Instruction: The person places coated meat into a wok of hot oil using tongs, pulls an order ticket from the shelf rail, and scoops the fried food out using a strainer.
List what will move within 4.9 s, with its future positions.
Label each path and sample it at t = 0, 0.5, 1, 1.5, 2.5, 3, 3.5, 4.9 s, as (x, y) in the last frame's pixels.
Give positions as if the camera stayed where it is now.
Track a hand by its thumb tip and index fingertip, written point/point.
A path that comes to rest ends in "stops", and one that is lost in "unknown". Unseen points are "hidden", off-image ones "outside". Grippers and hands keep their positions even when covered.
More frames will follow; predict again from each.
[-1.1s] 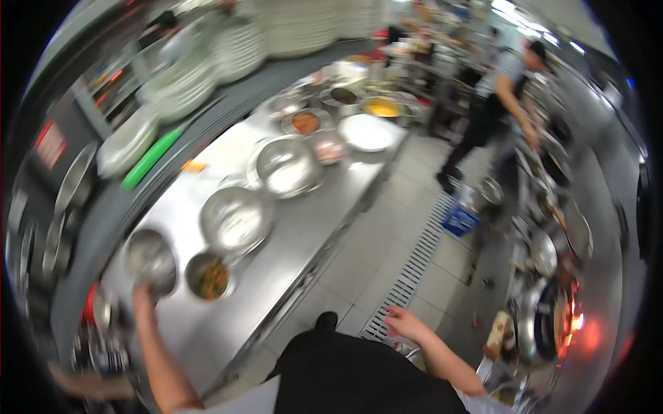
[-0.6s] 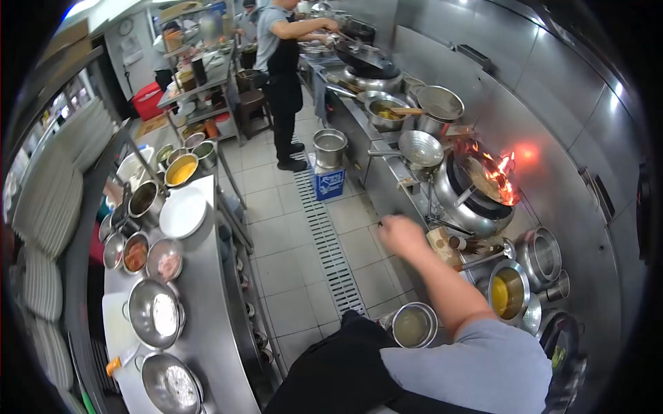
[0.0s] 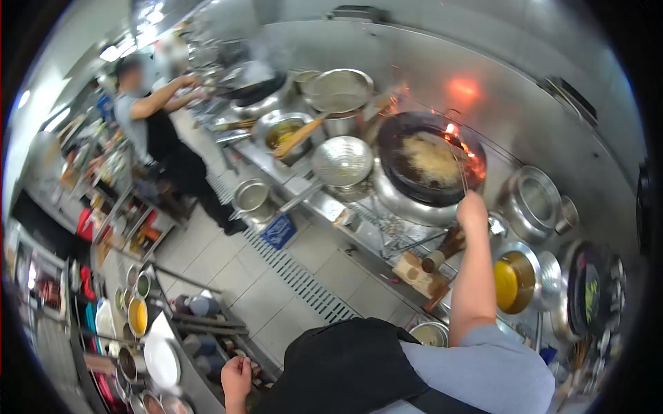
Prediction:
wire mesh strainer with thin metal handle: (448, 122) (446, 143) (394, 127) (383, 127) (399, 135) (389, 122) (344, 118) (410, 137)
left hand: (248, 360)/(246, 365) (280, 260)/(277, 262) (273, 186)/(280, 196) (269, 165)/(283, 175) (263, 230)/(273, 241) (273, 227)/(283, 237) (271, 230)/(281, 240) (381, 273)/(384, 271)
right hand: (468, 200)/(468, 198) (479, 204)/(480, 208) (426, 193)/(423, 194) (437, 206)/(432, 206) (441, 197)/(441, 201) (427, 196)/(425, 199) (381, 196)/(388, 189) (427, 190)/(427, 193)

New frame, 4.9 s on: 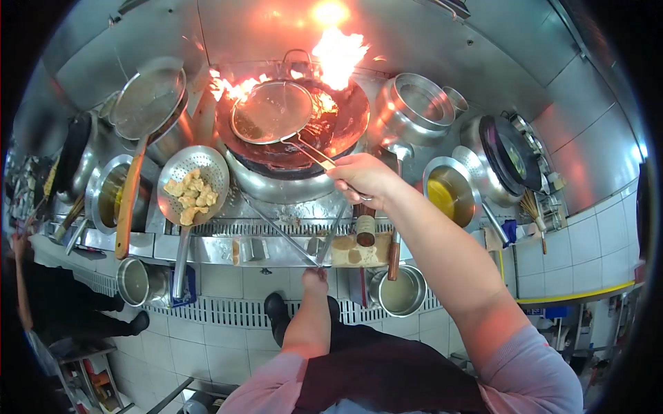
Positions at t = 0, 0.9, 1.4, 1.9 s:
wire mesh strainer with thin metal handle: (272, 113) (329, 35) (133, 113) (141, 112)
left hand: (311, 265)/(312, 261) (255, 373)/(255, 378) outside outside
right hand: (332, 172)/(333, 176) (390, 125)/(386, 124) (165, 134)/(161, 139) (171, 142)/(173, 130)

